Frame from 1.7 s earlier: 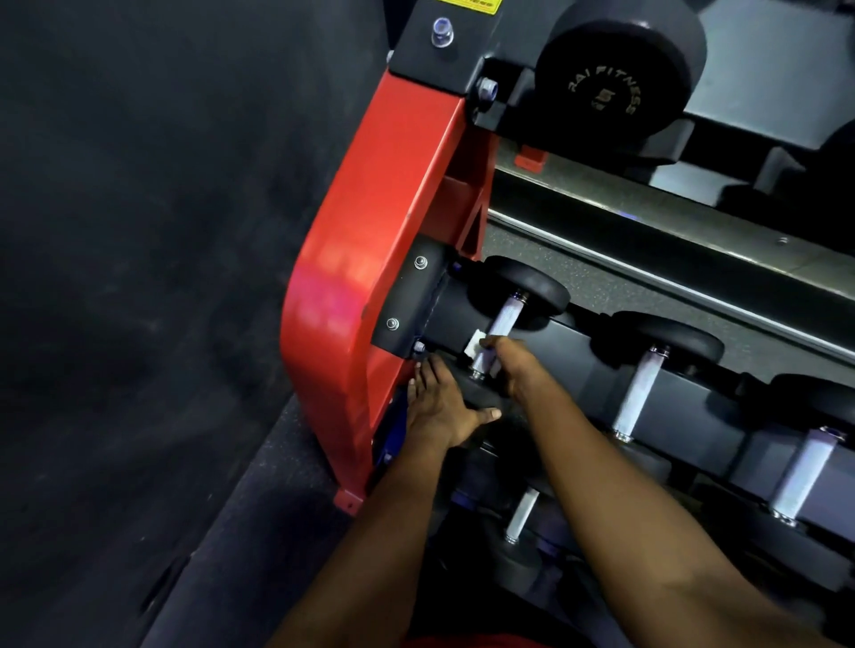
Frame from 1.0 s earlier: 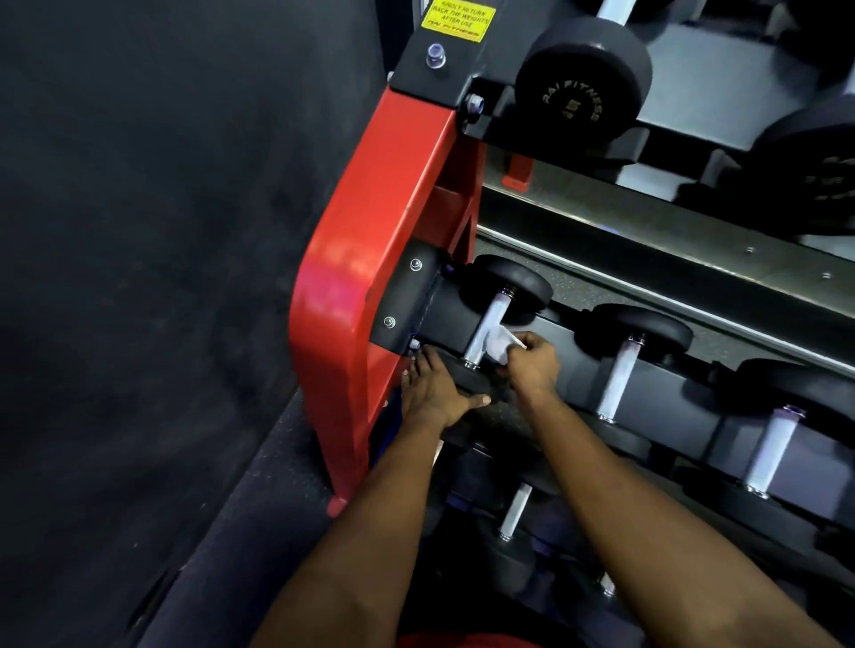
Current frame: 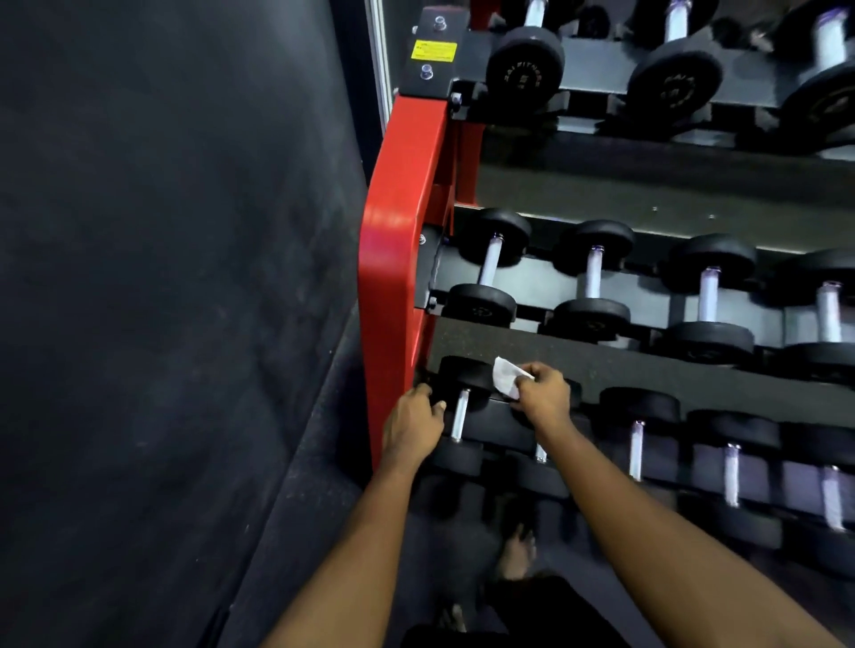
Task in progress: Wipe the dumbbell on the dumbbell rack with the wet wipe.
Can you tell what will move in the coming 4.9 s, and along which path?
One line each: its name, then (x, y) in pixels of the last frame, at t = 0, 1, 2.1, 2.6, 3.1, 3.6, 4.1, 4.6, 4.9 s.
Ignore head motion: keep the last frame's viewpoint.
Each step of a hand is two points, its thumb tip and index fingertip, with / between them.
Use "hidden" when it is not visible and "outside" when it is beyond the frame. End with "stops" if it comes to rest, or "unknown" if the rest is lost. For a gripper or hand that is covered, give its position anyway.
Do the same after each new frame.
white wet wipe: (508, 377) (484, 420) (454, 435) (456, 436) (455, 435) (477, 433) (464, 433) (467, 433) (449, 403)
left hand: (440, 402)/(431, 395) (449, 424)/(447, 425) (434, 434)/(439, 432) stops
right hand: (522, 388)/(508, 382) (496, 425)/(485, 420) (460, 437)/(449, 437) (461, 437)/(450, 438) (458, 438)/(447, 436) (484, 430)/(482, 429) (467, 438)/(463, 444) (475, 435)/(469, 440) (463, 409)/(449, 402)

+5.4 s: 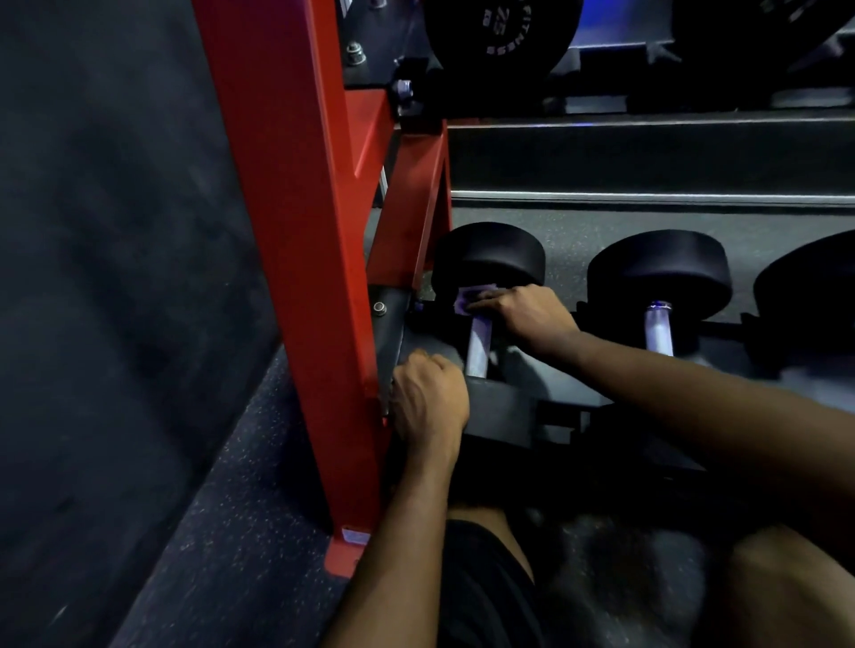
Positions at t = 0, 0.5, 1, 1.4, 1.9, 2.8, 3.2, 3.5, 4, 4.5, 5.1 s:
white wet wipe: (473, 299) (467, 304) (510, 311) (491, 296) (483, 297) (490, 315) (499, 314) (489, 308) (479, 307) (468, 311) (466, 323)
right hand: (490, 313)/(463, 304) (486, 309)/(462, 302) (526, 320)/(511, 307) (498, 297)/(504, 303) (481, 309)/(481, 315) (486, 297)/(489, 317) (491, 301)/(495, 319) (490, 308)/(489, 304) (483, 335)/(470, 316) (478, 326)/(473, 328) (489, 338)/(472, 341)

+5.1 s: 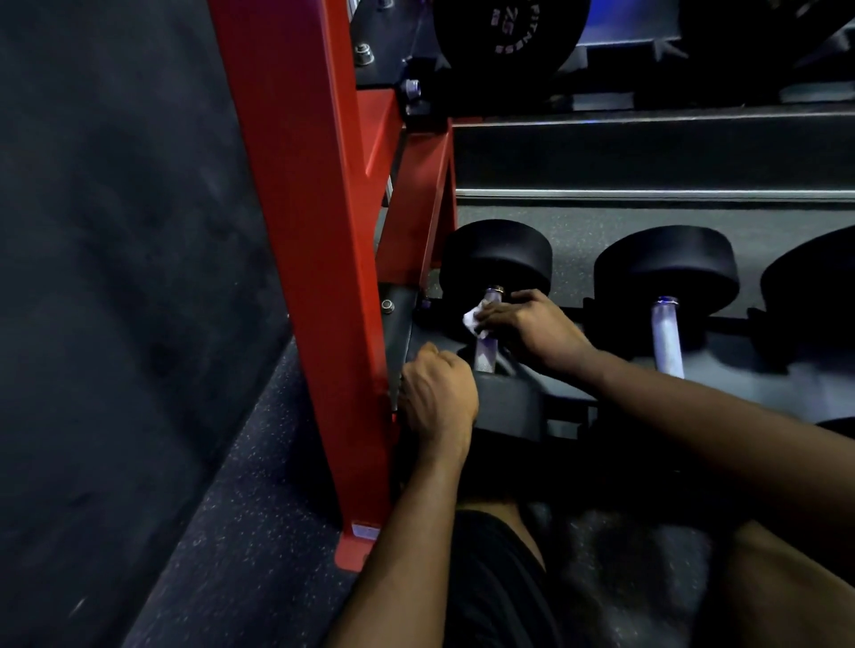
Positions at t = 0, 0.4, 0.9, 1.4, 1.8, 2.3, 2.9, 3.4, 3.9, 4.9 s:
white wet wipe: (474, 319) (475, 345) (469, 333) (476, 346) (481, 349) (492, 315) (493, 303) (488, 318) (495, 307) (507, 327)
right hand: (497, 334)/(480, 337) (482, 358)/(468, 358) (486, 337)/(468, 337) (493, 354)/(482, 357) (501, 357)/(489, 362) (515, 341)/(497, 325) (505, 329)/(492, 314) (492, 341)/(490, 336) (501, 325)/(496, 319) (497, 309)/(494, 316)

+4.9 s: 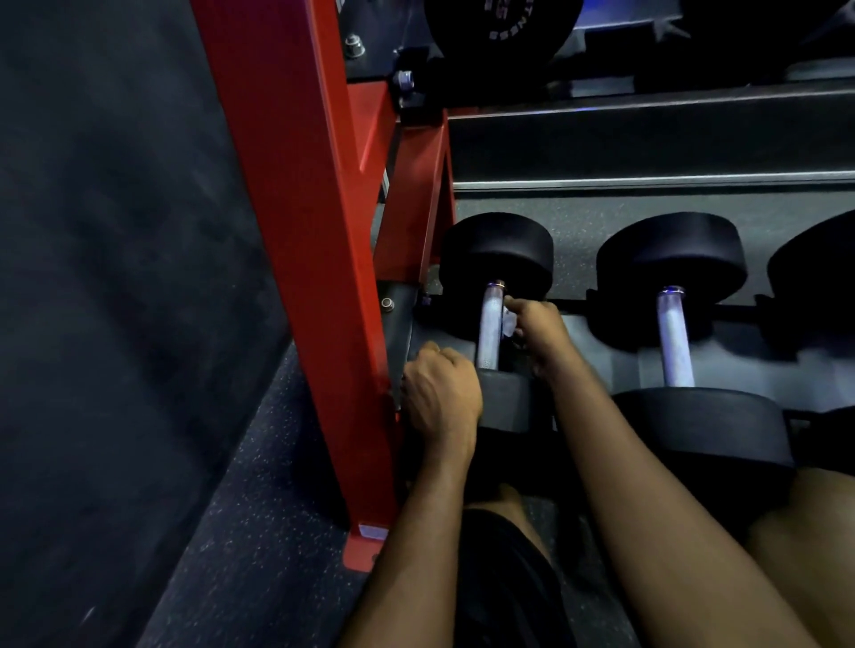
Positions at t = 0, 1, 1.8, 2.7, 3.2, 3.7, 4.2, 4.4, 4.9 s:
white wet wipe: (509, 322) (491, 324) (507, 318) (491, 337) (506, 332) (495, 360) (537, 339) (607, 309) (729, 296)
left hand: (436, 351)/(444, 355) (437, 353)/(443, 357) (437, 352)/(445, 358) (436, 352)/(444, 359) (435, 352)/(442, 356) (436, 352)/(442, 358) (450, 352)/(449, 351) (504, 302)/(491, 314) (629, 263)/(646, 241)
right hand: (498, 304)/(496, 311) (501, 305)/(482, 317) (506, 298)/(506, 306) (510, 284)/(473, 337) (506, 278)/(501, 330) (479, 348)/(482, 367) (550, 344)/(535, 336) (630, 314)/(609, 306) (739, 295)/(728, 302)

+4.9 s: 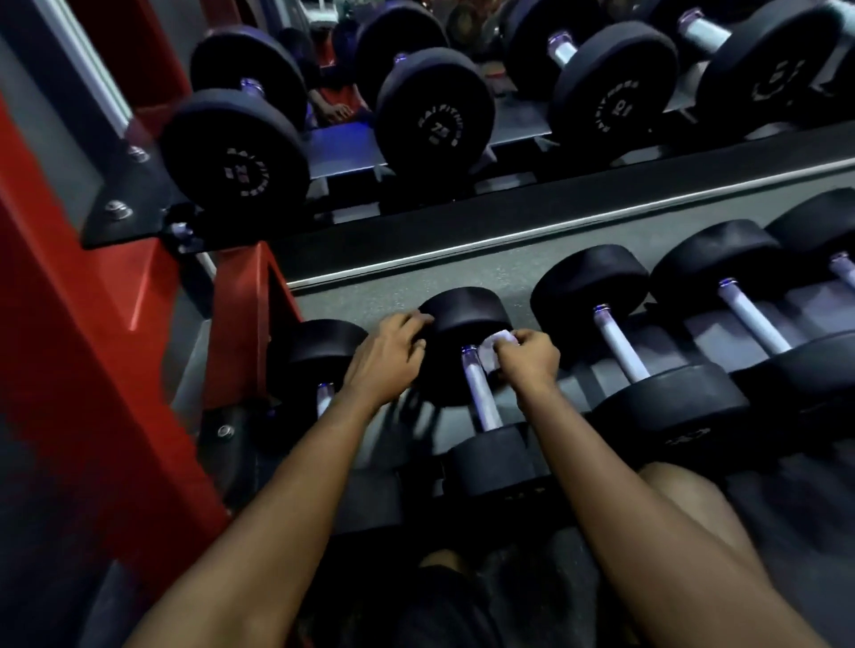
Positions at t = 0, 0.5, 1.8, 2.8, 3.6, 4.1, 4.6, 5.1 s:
white wet wipe: (494, 349) (480, 348) (463, 350) (468, 349) (468, 358) (465, 354) (463, 353) (466, 431)
left hand: (419, 341)/(428, 320) (425, 331)/(449, 299) stops
right hand: (501, 346)/(495, 353) (448, 371)/(478, 353) (434, 383)/(455, 346) (466, 346)/(480, 354) (466, 357)/(465, 360) (477, 352)/(472, 351) (466, 378)/(459, 376) (470, 433)/(461, 441)

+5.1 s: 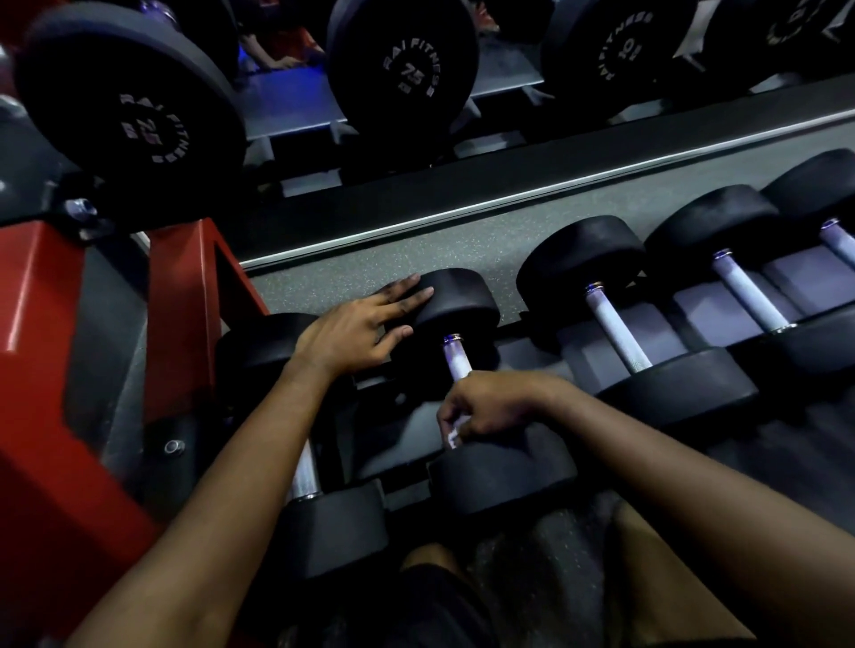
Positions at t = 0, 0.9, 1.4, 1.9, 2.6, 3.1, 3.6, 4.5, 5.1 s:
white wet wipe: (456, 434) (463, 436) (463, 434) (493, 400) (495, 410) (496, 404) (462, 429) (468, 434) (461, 414)
right hand: (460, 437)/(450, 446) (478, 427)/(469, 436) (481, 424)/(471, 429) (499, 406)/(496, 414) (498, 404)/(491, 404) (502, 395)/(495, 397) (471, 416)/(465, 422) (486, 427)/(483, 435) (484, 418)/(466, 431)

